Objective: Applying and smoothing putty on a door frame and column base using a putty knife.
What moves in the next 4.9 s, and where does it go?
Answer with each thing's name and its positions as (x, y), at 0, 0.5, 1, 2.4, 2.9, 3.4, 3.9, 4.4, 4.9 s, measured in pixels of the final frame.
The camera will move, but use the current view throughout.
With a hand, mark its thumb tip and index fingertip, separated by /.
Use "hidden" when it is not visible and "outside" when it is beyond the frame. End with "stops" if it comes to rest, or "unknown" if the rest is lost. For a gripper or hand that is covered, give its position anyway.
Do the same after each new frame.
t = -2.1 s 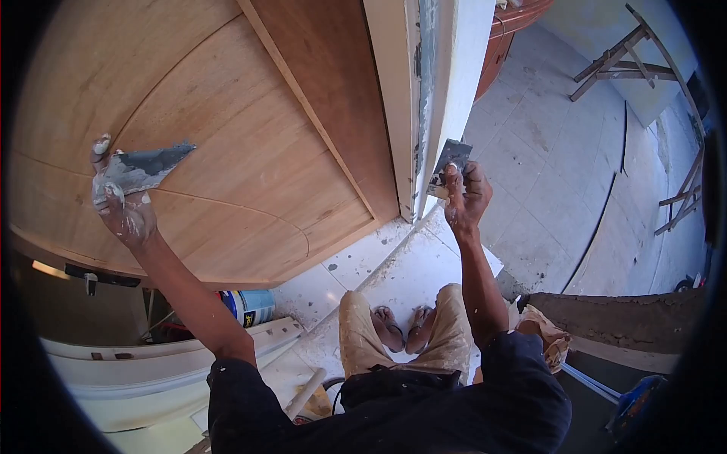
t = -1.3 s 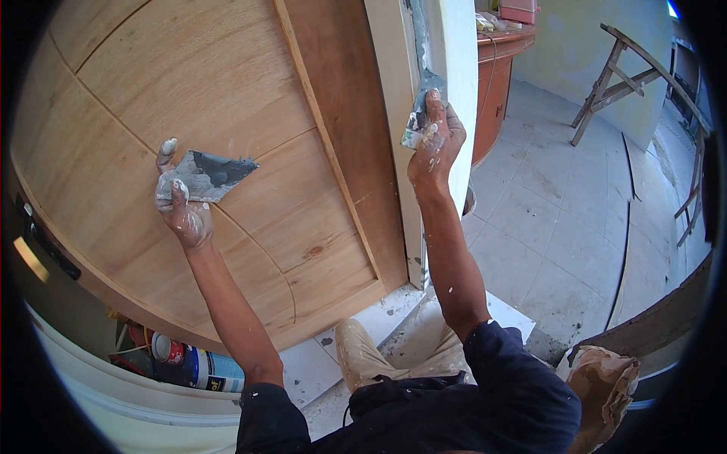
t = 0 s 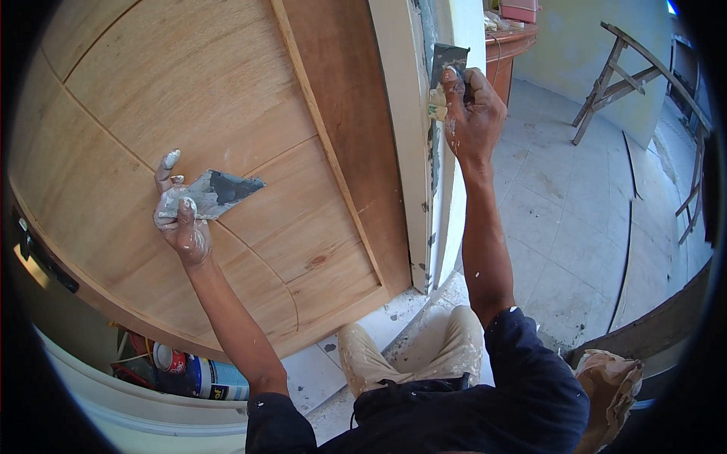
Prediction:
wide metal scraper loaded with gray putty: (211, 195) (214, 193) (217, 196) (214, 191) (215, 193) (213, 194) (211, 183) (213, 200) (348, 318)
narrow metal putty knife: (448, 77) (445, 93) (445, 49) (453, 107) (466, 82) (468, 81) (469, 118) (502, 181) (464, 240)
left hand: (184, 198)/(187, 194) (188, 197)/(188, 178) (193, 204)/(193, 190) (190, 201)/(192, 185) (190, 204)/(190, 186) (184, 205)/(182, 186) (182, 197)/(176, 169) (175, 199)/(174, 174) (329, 313)/(330, 307)
right hand: (452, 73)/(460, 94) (447, 82)/(462, 109) (445, 37)/(461, 60) (454, 94)/(468, 120) (468, 76)/(470, 89) (471, 77)/(476, 93) (467, 116)/(479, 139) (507, 177)/(504, 188) (464, 240)/(468, 247)

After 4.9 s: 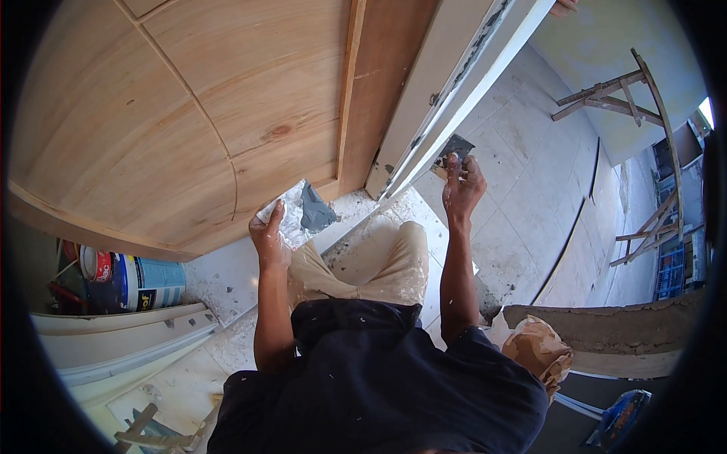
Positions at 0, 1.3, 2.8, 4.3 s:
wide metal scraper loaded with gray putty: (299, 215) (300, 254) (290, 279) (291, 280)
narrow metal putty knife: (452, 155) (435, 194) (373, 205) (368, 204)
left hand: (277, 205)/(278, 198) (285, 244)/(288, 241) (274, 265)/(278, 264) (279, 265)/(282, 264)
right hand: (453, 155)/(454, 164) (437, 193)/(438, 206) (378, 200)/(369, 207) (374, 200)/(365, 211)

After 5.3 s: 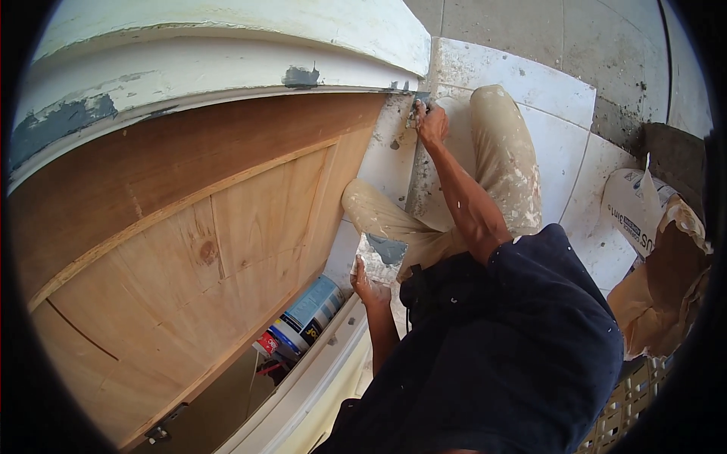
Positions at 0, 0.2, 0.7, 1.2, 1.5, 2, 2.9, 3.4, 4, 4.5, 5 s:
wide metal scraper loaded with gray putty: (381, 258) (381, 257) (382, 252) (380, 254) (377, 255) (378, 255) (387, 217) (255, 271) (229, 255) (231, 254) (137, 322)
narrow metal putty knife: (418, 109) (418, 107) (413, 104) (420, 109) (421, 102) (417, 104) (457, 132) (435, 156) (407, 124) hidden hidden
left hand: (358, 258)/(362, 250) (357, 259)/(362, 251) (359, 255)/(362, 245) (358, 257)/(362, 248) (355, 258)/(359, 250) (356, 258)/(359, 251) (362, 225)/(363, 213) (244, 274)/(225, 269) (221, 260)/(204, 256) (221, 263)/(212, 247) (189, 352)/(182, 317)
right hand: (419, 103)/(423, 111) (420, 103)/(425, 111) (415, 98)/(415, 106) (420, 103)/(423, 110) (422, 98)/(424, 106) (418, 95)/(418, 108) (456, 126)/(459, 133) (434, 160)/(434, 153) (430, 153)/(427, 126) (403, 154)/(398, 147) (413, 239)/(418, 227)

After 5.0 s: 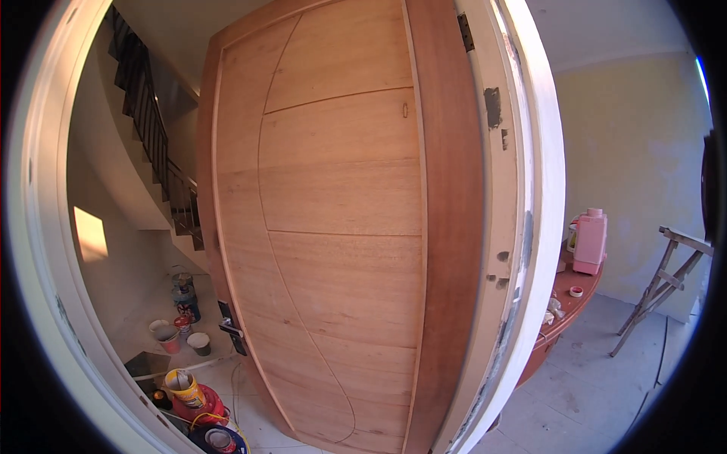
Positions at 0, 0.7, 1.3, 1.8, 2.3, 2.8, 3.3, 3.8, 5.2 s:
wide metal scraper loaded with gray putty: (361, 412) (370, 350) (369, 345) (389, 332) (417, 339) (397, 326) stops
narrow metal putty knife: hidden (529, 167) (515, 86) (422, 334) (475, 301) (534, 122) (536, 114) (535, 116) (534, 130)
left hand: (352, 435)/(353, 427) (361, 344)/(364, 342) (358, 338)/(366, 339) (373, 321)/(381, 325) (401, 335)/(408, 333) (391, 318)/(395, 319) (385, 318)/(393, 318) (387, 317)/(394, 317) (390, 314)/(395, 315)
right hand: outside (532, 168)/(544, 170) (516, 83)/(527, 79) (431, 339)/(432, 329) (481, 308)/(484, 305) (530, 116)/(547, 127) (527, 103)/(547, 113) (528, 103)/(549, 119) (529, 116)/(549, 131)

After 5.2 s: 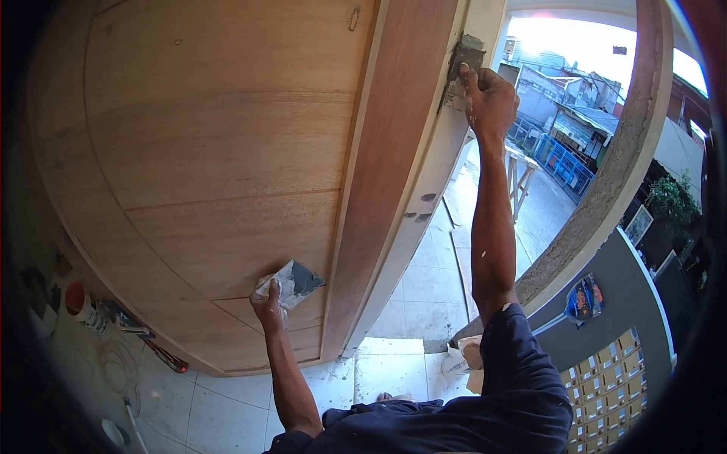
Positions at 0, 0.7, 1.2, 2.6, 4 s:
narrow metal putty knife: (463, 75) (477, 104) (485, 66) (482, 79) (484, 55)
right hand: (472, 66)/(477, 82) (482, 84)/(470, 83) (488, 54)/(480, 63) (484, 67)/(492, 83) (489, 45)/(493, 55)

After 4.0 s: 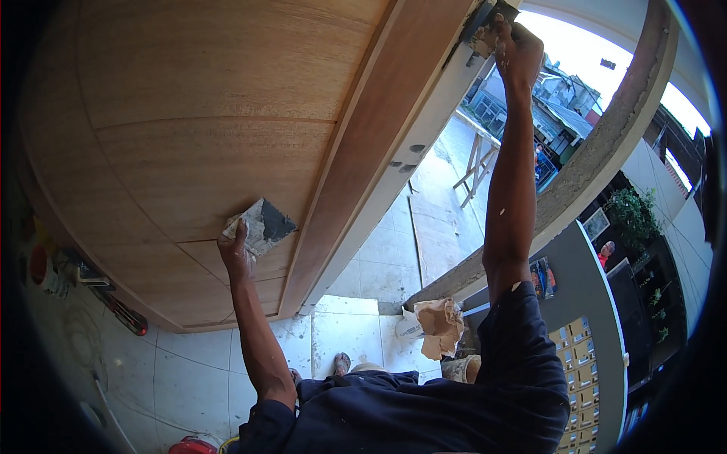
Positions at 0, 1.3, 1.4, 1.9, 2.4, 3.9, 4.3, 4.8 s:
wide metal scraper loaded with gray putty: (261, 226) (234, 225) (224, 225) (313, 321) (375, 300) (357, 227) (372, 223) (392, 221)
narrow metal putty knife: (493, 27) (448, 204) (405, 263) (427, 326) (423, 292) (372, 210) (376, 210) (380, 209)
left hand: (241, 220)/(244, 215) (213, 219)/(221, 201) (204, 219)/(211, 199) (298, 315)/(299, 304) (366, 291)/(365, 287) (353, 226)/(351, 226) (369, 224)/(366, 226) (393, 225)/(389, 224)
right hand: (501, 20)/(500, 29) (454, 206)/(452, 209) (413, 265)/(414, 266) (425, 326)/(429, 324) (426, 292)/(424, 291) (373, 208)/(373, 214) (366, 197)/(358, 191) (384, 207)/(380, 209)

